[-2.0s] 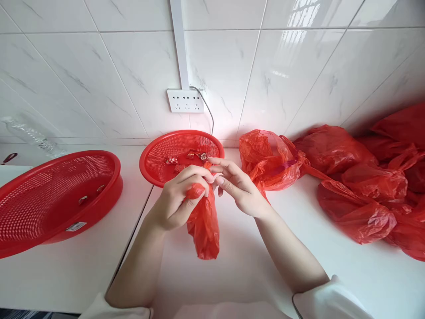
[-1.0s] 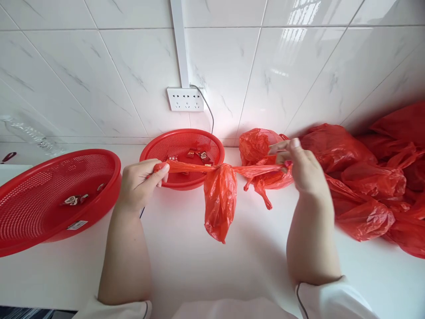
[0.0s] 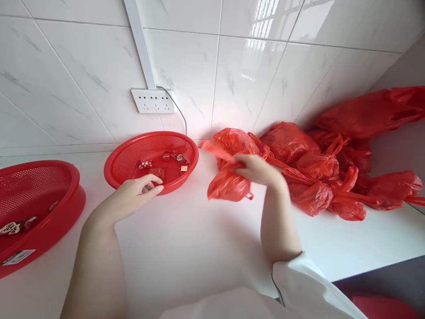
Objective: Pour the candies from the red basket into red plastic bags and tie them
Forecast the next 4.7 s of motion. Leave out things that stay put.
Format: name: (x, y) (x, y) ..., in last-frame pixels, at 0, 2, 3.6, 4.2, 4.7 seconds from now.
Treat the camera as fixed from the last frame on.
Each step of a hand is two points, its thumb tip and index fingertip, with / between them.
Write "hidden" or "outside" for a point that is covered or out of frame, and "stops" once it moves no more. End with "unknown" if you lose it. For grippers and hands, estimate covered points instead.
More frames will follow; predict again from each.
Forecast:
red plastic bag with handles: hidden (204, 181) (191, 219) (197, 217) (196, 225)
left hand: (162, 188)/(163, 187) (207, 200)/(184, 156) (187, 237)/(198, 235) (176, 232)/(177, 221) (182, 232)/(186, 233)
right hand: (234, 170)/(233, 171) (208, 168)/(210, 170) (213, 209)/(205, 204) (207, 210)/(204, 211) (211, 216)/(201, 213)

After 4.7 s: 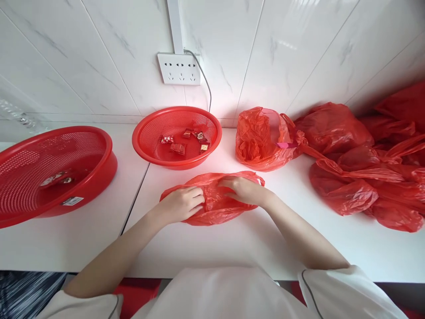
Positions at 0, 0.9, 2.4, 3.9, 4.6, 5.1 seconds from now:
red plastic colander basket: (177, 136) (177, 136) (177, 136) (195, 129) (197, 129) (183, 126)
dark red candy packet with gold label: (204, 147) (204, 147) (204, 147) (206, 161) (212, 158) (211, 158)
pink and white patterned candy packet: (167, 139) (167, 139) (167, 139) (181, 156) (183, 154) (175, 154)
left hand: (199, 203)/(202, 205) (191, 184)/(192, 187) (195, 192)/(194, 174) (191, 178)/(194, 174) (191, 178)/(193, 175) (183, 175)/(183, 175)

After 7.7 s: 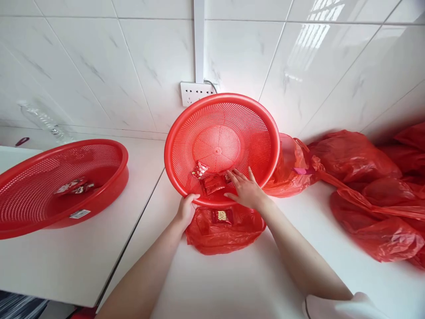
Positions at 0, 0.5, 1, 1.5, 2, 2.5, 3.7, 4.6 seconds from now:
red plastic colander basket: (222, 150) (211, 145) (210, 147) (201, 138) (217, 141) (215, 143) (208, 143) (238, 152)
dark red candy packet with white heart label: (225, 184) (223, 194) (226, 173) (223, 208) (220, 235) stops
red candy packet with gold emblem: hidden hidden hidden hidden (222, 190) (227, 198) (227, 254) (227, 254)
tiny red wrapped candy: hidden (222, 177) (220, 175) (217, 172) (221, 175) (225, 178) (226, 186) (220, 224)
red and gold foil snack packet: (214, 183) (208, 183) (209, 180) (206, 179) (210, 180) (207, 172) (203, 172) (232, 178)
pink and white patterned candy packet: (201, 169) (196, 169) (195, 169) (190, 168) (201, 170) hidden hidden (214, 179)
left hand: (199, 194)/(199, 192) (193, 191)/(193, 186) (194, 190)/(194, 185) (190, 189)/(189, 184) (199, 195)/(198, 188) (198, 194)/(198, 187) (194, 191)/(192, 187) (207, 201)/(207, 201)
right hand: (225, 193)/(226, 172) (225, 203)/(221, 193) (231, 175)/(226, 178) (228, 200)/(224, 203) (225, 192)/(216, 186) (222, 206)/(213, 190) (226, 190)/(220, 188) (228, 180)/(230, 178)

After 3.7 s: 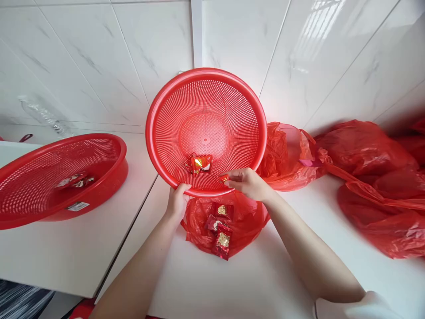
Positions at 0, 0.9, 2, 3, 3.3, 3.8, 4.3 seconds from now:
red plastic colander basket: (206, 133) (238, 141) (216, 134) (231, 137) (213, 130) (204, 129) (203, 131)
tiny red wrapped candy: (225, 178) (218, 216) stops
red and gold foil snack packet: (201, 163) (231, 170) (238, 164) (235, 222) stops
pink and white patterned candy packet: hidden (212, 171) (210, 171) (222, 176) (226, 170) (229, 170) (222, 185)
left hand: (192, 184)/(190, 180) (205, 193)/(205, 193) (196, 186)/(196, 179) (203, 191)/(203, 190) (195, 186)/(195, 176) (191, 183)/(189, 167) (191, 182)/(191, 178)
right hand: (225, 182)/(219, 180) (227, 172)/(229, 170) (230, 175)/(229, 167) (224, 177)/(221, 175) (231, 166)/(225, 167) (230, 166)/(226, 167) (222, 195)/(217, 188)

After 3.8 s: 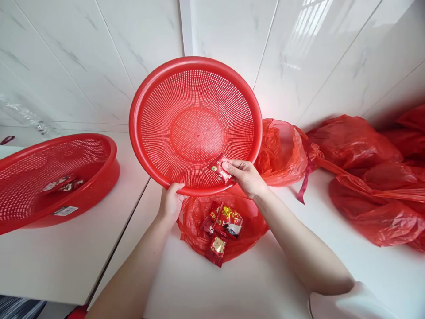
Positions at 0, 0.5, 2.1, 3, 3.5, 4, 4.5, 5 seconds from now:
red plastic bag with handles: (222, 225) (222, 225) (222, 225) (222, 225) (222, 225) (222, 225) (231, 227) (235, 229)
red plastic colander basket: (195, 127) (194, 128) (260, 55) outside (29, 204) (35, 184) stops
red plastic colander basket: (54, 181) (54, 181) (56, 161) hidden hidden (169, 146) stops
pink and white patterned candy packet: (222, 168) (215, 183) (190, 223) (190, 223) (190, 223) (190, 223) (190, 223) hidden
left hand: (184, 183)/(182, 166) (185, 182)/(185, 178) (129, 177)/(104, 179) unknown
right hand: (223, 165)/(219, 166) (215, 194)/(210, 187) (279, 143)/(288, 135) (143, 262)/(141, 243) (78, 219)/(90, 203) (155, 248)/(140, 233) (271, 211)/(263, 198) (310, 150)/(308, 140)

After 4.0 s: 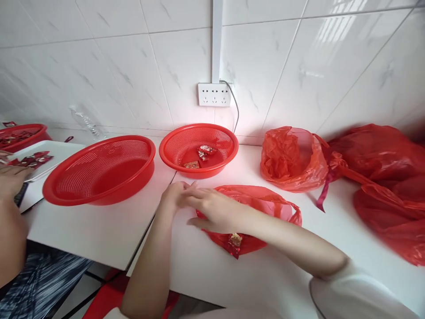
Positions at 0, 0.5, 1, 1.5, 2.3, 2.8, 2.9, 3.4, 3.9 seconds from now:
red plastic bag with handles: (251, 217) (249, 215) (263, 197) (268, 174) (251, 175) (262, 177) (256, 179) (257, 181) (257, 185)
right hand: (189, 221)/(178, 209) (288, 209)/(280, 197) (325, 149)/(324, 141) (293, 147)/(292, 138) (267, 152)/(267, 146) (267, 148)/(255, 142) (260, 146)/(247, 141) (262, 149)/(258, 145) (268, 141)/(266, 144)

